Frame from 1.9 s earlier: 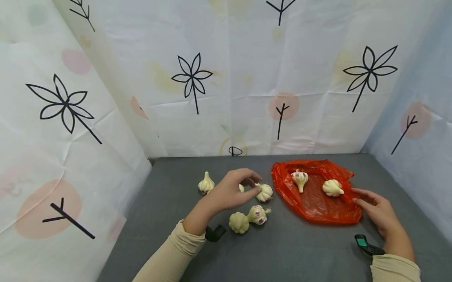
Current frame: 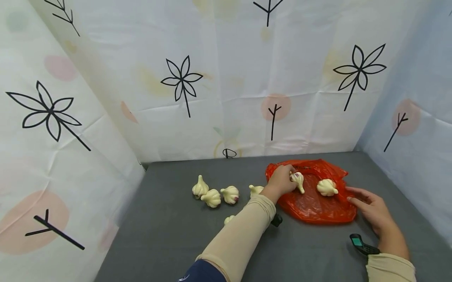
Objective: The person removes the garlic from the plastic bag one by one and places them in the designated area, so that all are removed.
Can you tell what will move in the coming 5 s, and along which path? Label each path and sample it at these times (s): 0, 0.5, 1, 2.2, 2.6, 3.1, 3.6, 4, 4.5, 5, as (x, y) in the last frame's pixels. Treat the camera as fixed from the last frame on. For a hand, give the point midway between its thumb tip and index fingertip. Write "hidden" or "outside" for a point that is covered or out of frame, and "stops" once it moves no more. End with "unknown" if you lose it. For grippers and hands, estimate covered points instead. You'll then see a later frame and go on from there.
purple-streaked garlic bulb with long stem: (297, 181) (301, 178) (293, 173) (214, 203) (212, 218) (214, 219) (215, 223) stops
left hand: (296, 179) (300, 178) (290, 173) (210, 208) (208, 220) (209, 219) (207, 218) (207, 219) (207, 219) (218, 200)

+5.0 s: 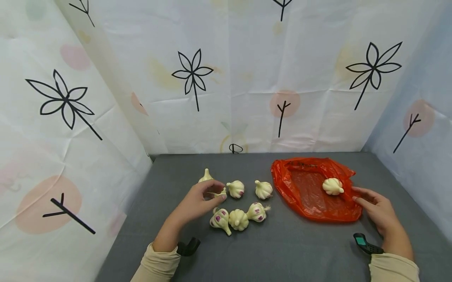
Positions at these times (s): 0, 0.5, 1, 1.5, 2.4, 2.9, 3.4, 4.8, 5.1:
cream garlic bulb with short stem: (333, 186) (333, 186) (333, 186) (333, 186) (335, 188) (337, 188) (335, 187) (261, 173) (230, 178)
left hand: (225, 194) (269, 175) (307, 171) (330, 179) (342, 192) (343, 192) (339, 190) (254, 170) (222, 176)

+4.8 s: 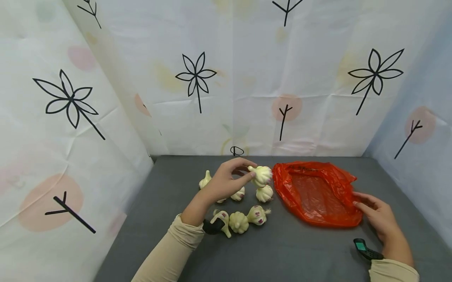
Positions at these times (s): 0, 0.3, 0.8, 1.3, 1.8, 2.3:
cream garlic bulb with short stem: (262, 175) (231, 179) (204, 197) (201, 207) stops
left hand: (256, 172) (224, 177) (196, 194) (194, 205) stops

